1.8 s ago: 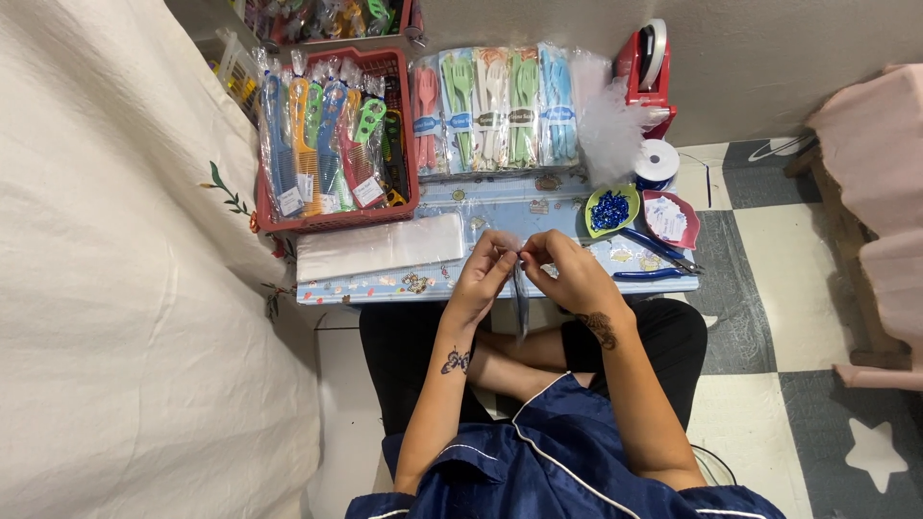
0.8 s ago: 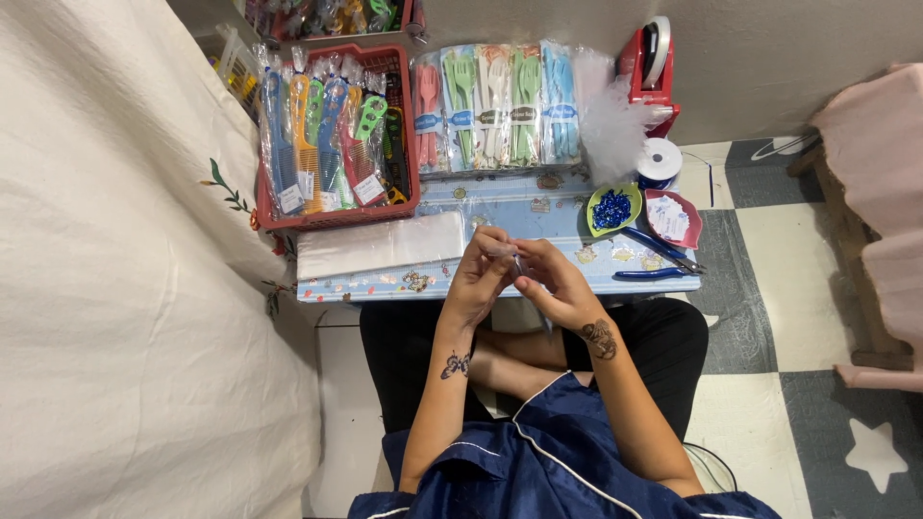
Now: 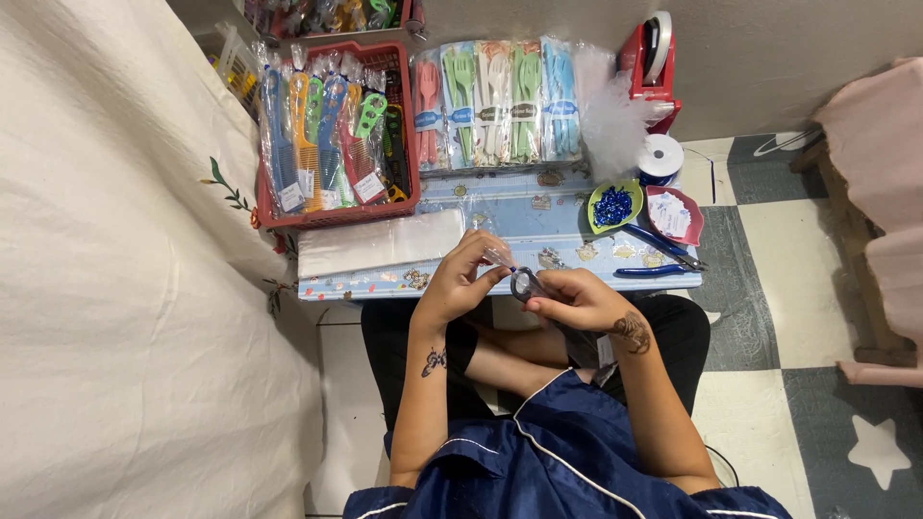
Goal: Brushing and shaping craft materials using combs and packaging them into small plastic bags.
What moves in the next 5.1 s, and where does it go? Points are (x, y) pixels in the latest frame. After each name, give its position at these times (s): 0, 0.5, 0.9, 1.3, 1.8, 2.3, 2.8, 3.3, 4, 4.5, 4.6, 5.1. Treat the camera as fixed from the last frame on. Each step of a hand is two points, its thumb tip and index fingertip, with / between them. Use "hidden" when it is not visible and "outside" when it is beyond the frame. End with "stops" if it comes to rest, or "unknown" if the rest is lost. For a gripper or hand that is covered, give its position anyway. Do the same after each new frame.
dark comb in clear wrapper: (560, 320) (556, 307) (527, 268) (530, 272) (544, 287) (552, 314) (517, 281) (488, 303) (264, 130) (274, 119) (276, 119) (279, 135)
left hand: (515, 271)/(513, 264) (513, 264)/(505, 265) (515, 259)/(509, 259) (517, 267)/(514, 261) (515, 272)/(511, 261) (499, 255)/(497, 255) (491, 258)/(487, 258) (476, 271)/(467, 257) (250, 93)/(245, 89) (347, 164)/(309, 119) (347, 166)/(311, 121) (410, 383)/(377, 358)
right hand: (529, 306)/(544, 316) (533, 288)/(530, 282) (535, 272)/(516, 240) (529, 279)/(521, 239) (523, 301)/(528, 264) (529, 294)/(512, 272) (514, 288)/(504, 246) (501, 310)/(498, 250) (529, 282)/(517, 271) (528, 283)/(518, 273) (528, 284)/(517, 273) (530, 275)/(520, 264)

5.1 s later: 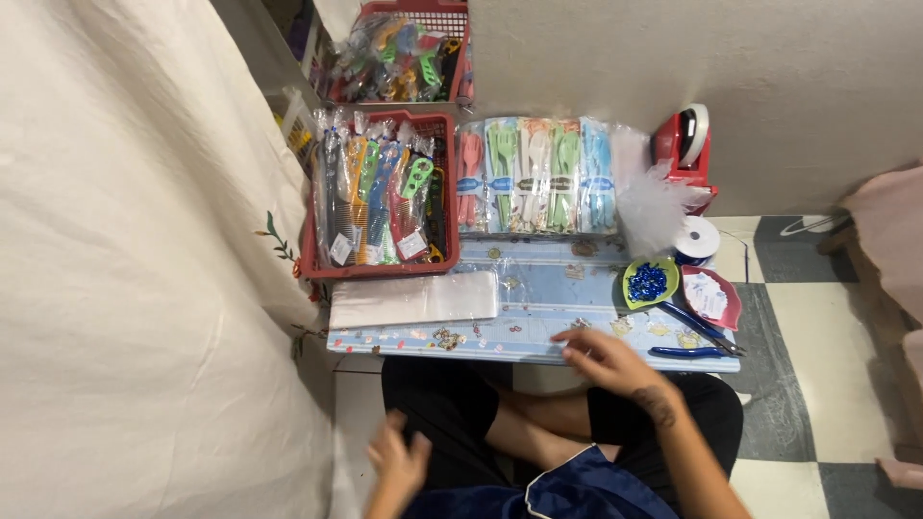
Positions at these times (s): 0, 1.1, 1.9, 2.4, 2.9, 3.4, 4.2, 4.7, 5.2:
clear plastic bag: hidden (649, 224) (578, 435) (571, 447) (504, 441) (472, 428) (454, 427) (476, 424) (535, 405)
red comb: hidden hidden hidden hidden hidden hidden hidden (465, 172) (688, 289)
left hand: (429, 445)/(398, 416) (462, 451)/(443, 416) (574, 391)/(580, 343) (562, 414)/(566, 406) (508, 428)/(518, 409) (464, 430)/(477, 430) (448, 426)/(455, 437) (472, 424)/(482, 430) (546, 380)/(551, 384)
right hand: (569, 350)/(558, 337) (682, 195)/(680, 176) (584, 385)/(577, 318) (583, 407)/(582, 400) (528, 427)/(528, 420) (454, 225)/(453, 220) (465, 197)/(452, 190) (457, 177)/(450, 179) (705, 286)/(676, 259)

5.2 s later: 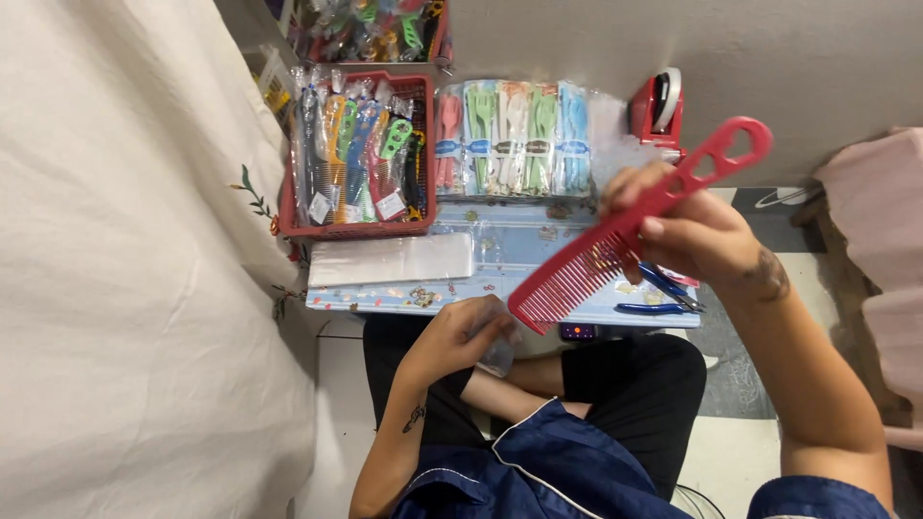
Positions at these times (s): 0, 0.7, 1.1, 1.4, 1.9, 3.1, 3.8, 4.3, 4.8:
clear plastic bag: (498, 349) (535, 361) (528, 373) (525, 378) (535, 368) (496, 382) (525, 362) (525, 351) (522, 348)
red comb: (635, 228) (687, 262) (665, 254) (635, 258) (560, 310) (493, 380) (522, 359) (519, 352) (513, 355)
small white paper label: hidden hidden hidden hidden hidden hidden (622, 296) (546, 322) (533, 316)
left hand: (509, 326)/(513, 330) (546, 346)/(552, 343) (545, 344)/(562, 327) (557, 347)/(564, 346) (546, 316)/(561, 333) (513, 352)/(513, 336) (548, 357)/(546, 342) (544, 354)/(538, 338) (536, 353)/(530, 330)
right hand: (650, 225)/(624, 199) (677, 276)/(674, 261) (666, 259)/(643, 250) (628, 257)/(606, 255) (581, 276)/(555, 257) (680, 272)/(672, 235) (642, 290)/(639, 282) (571, 316)/(572, 306) (556, 310)/(552, 299)

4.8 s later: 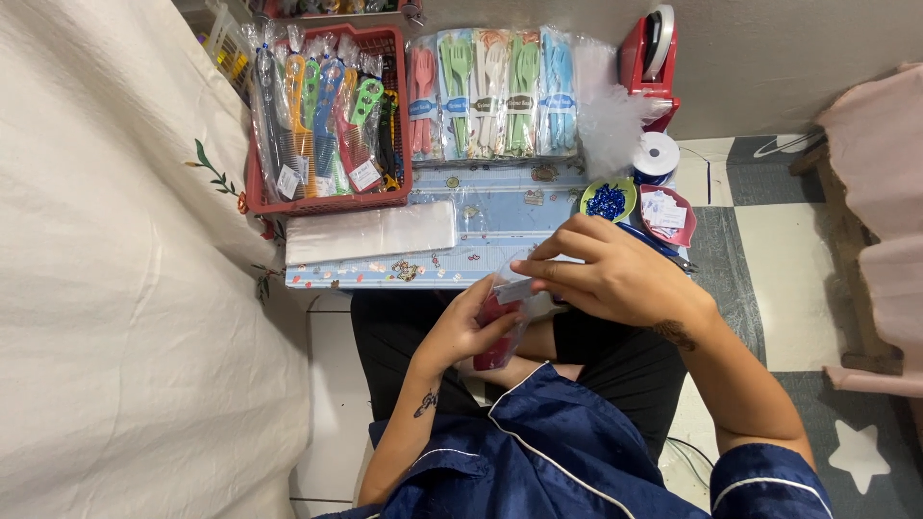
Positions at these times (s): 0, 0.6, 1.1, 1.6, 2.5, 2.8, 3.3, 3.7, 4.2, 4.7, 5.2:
clear plastic bag: (503, 323) (499, 311) (521, 301) (523, 308) (500, 302) (476, 304) (470, 308) (478, 323) (495, 316) (498, 313) (504, 307)
red comb: (496, 329) (498, 311) (520, 302) (522, 307) (500, 302) (474, 306) (468, 310) (476, 323) (494, 318) (497, 313) (503, 307)
small white paper label: (512, 290) (496, 353) (527, 344) (532, 349) (500, 347) (459, 349) (463, 359) (465, 367) (492, 359) (501, 357) (511, 351)
left hand: (520, 325)/(514, 302) (497, 281)/(500, 285) (509, 251)/(503, 248) (514, 242)/(504, 240) (512, 244)/(502, 248) (512, 248)/(502, 251) (511, 257)/(506, 259) (517, 267)/(511, 254) (511, 252)/(517, 264) (500, 246)/(501, 264) (500, 242)/(507, 257)
right hand: (537, 283)/(533, 271) (535, 279)/(539, 229) (521, 248)/(525, 245) (514, 236)/(519, 235) (511, 245)/(514, 240) (527, 228)/(526, 232) (512, 265)/(506, 252) (511, 253)/(507, 245) (517, 235)/(512, 234) (547, 239)/(542, 235) (618, 206)/(621, 196)

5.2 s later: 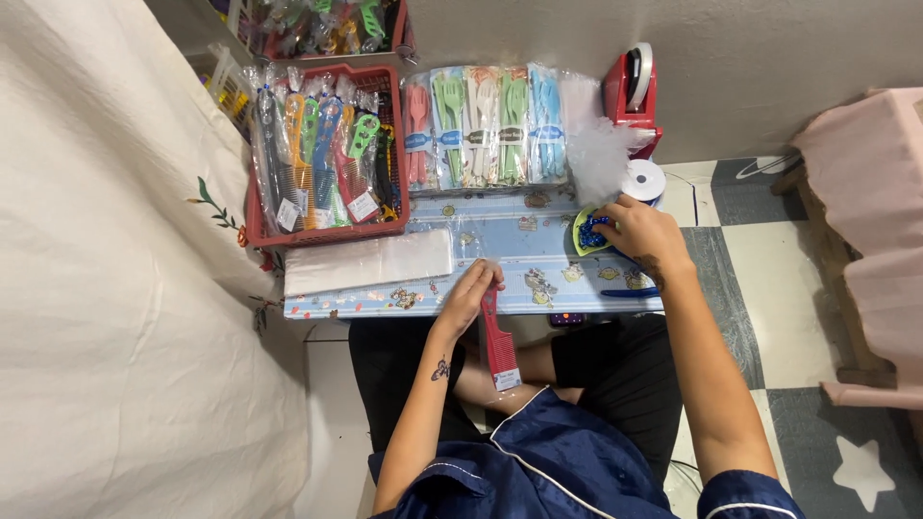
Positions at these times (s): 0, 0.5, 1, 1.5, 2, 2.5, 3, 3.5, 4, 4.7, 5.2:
clear plastic bag: (498, 334) (486, 334) (485, 328) (488, 329) (492, 327) (491, 333) (483, 334) (473, 333) (487, 335) (476, 345) (476, 348)
red comb: (496, 334) (486, 335) (484, 333) (487, 332) (492, 332) (490, 336) (482, 337) (472, 336) (486, 337) (475, 345) (474, 349)
small white paper label: (506, 379) (487, 381) (486, 376) (485, 377) (493, 371) (488, 382) (475, 378) (462, 375) (483, 376) (464, 394) (465, 394)
blue twist tie: hidden (603, 208) (595, 227) (503, 271) (499, 276) (499, 277) (501, 286) (499, 276) stops
left hand: (490, 271)/(498, 285) (494, 276)/(503, 275) (494, 275)/(485, 272) (494, 273)/(489, 273) (498, 277)/(492, 272) (498, 277)/(490, 275) (503, 287)/(491, 281) (505, 288)/(501, 268) (501, 277)/(501, 270) stops
right hand: (602, 230)/(604, 221) (614, 215)/(612, 208) (606, 223)/(602, 225) (519, 267)/(514, 273) (503, 270)/(500, 266) (509, 280)/(503, 273) (504, 288)/(506, 279) (510, 286)/(505, 282) (506, 279)/(501, 273) (512, 272)/(512, 267) (513, 282)/(509, 274)

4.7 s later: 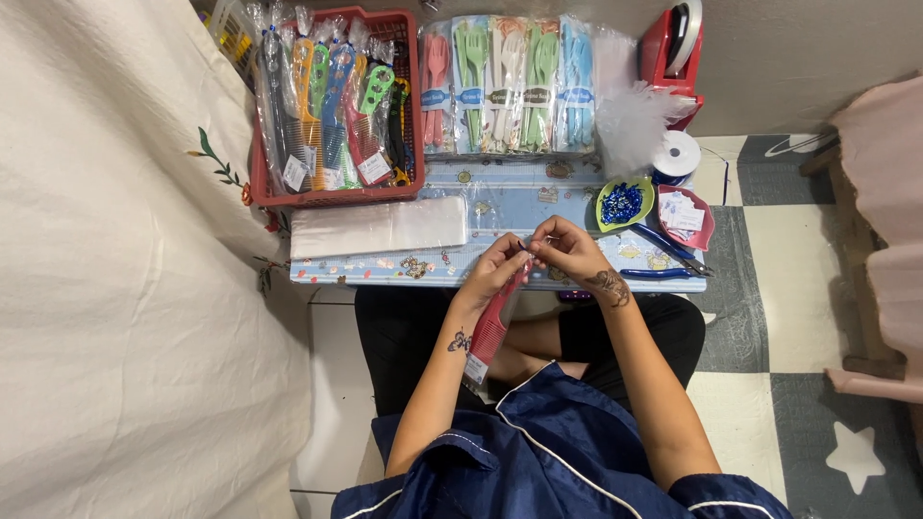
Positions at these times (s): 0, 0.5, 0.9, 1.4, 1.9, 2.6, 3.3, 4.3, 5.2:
clear plastic bag: (492, 320) (491, 324) (489, 319) (489, 318) (486, 317) (504, 322) (497, 307) (539, 314) (542, 312)
red comb: (490, 320) (489, 324) (489, 317) (489, 317) (486, 316) (504, 322) (497, 309) (539, 315) (541, 312)
small white paper label: (476, 369) (476, 370) (475, 363) (474, 361) (475, 356) (503, 364) (490, 345) (555, 362) (556, 357)
right hand: (535, 247)/(535, 241) (535, 257)/(532, 248) (537, 259)/(537, 251) (540, 245)/(533, 236) (522, 254)/(520, 229) (515, 263)/(514, 241) (530, 259)/(536, 250) (532, 266)/(543, 253) (543, 251)/(545, 245)

